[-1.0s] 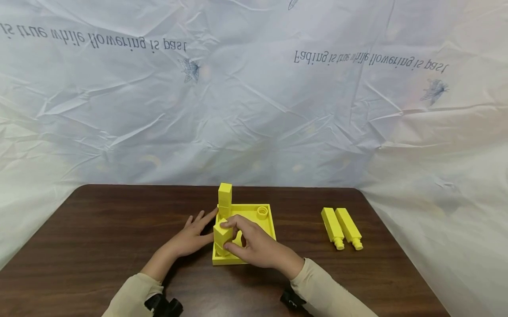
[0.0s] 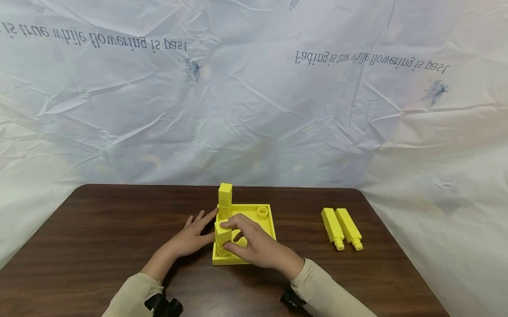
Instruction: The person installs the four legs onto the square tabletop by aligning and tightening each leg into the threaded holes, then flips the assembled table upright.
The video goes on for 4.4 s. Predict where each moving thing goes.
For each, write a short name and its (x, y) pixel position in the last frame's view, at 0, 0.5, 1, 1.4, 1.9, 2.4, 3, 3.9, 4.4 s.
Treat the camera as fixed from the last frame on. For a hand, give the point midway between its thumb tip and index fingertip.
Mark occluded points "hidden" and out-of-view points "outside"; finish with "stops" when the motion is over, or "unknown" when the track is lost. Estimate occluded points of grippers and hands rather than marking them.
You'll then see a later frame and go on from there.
right hand: (222, 241) (222, 241) (223, 242) (221, 241) (221, 240) (220, 240) (220, 233) (289, 189) (313, 201)

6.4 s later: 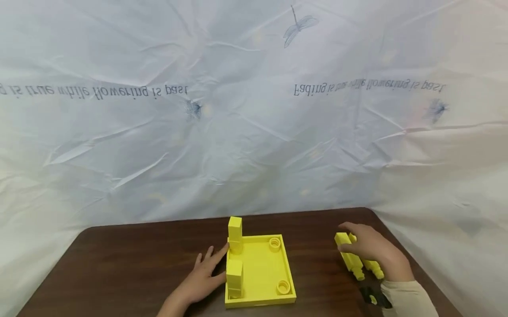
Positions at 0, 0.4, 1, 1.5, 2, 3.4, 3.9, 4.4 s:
yellow square table leg: (349, 255) (349, 255) (352, 257) (351, 255) (350, 254) (345, 260) (335, 247) (324, 233)
right hand: (338, 239) (342, 242) (339, 244) (341, 242) (345, 241) (333, 251) (324, 236) (316, 223)

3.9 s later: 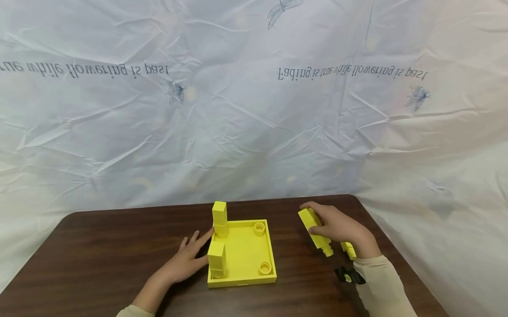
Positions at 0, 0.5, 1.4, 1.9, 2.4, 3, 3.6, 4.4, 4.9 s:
yellow square table leg: (315, 232) (305, 218) (298, 201) (288, 197) (276, 198) (268, 205) (263, 209) (260, 213) (258, 216)
right hand: (306, 222) (298, 209) (293, 191) (284, 186) (271, 189) (265, 197) (261, 202) (257, 207) (252, 207)

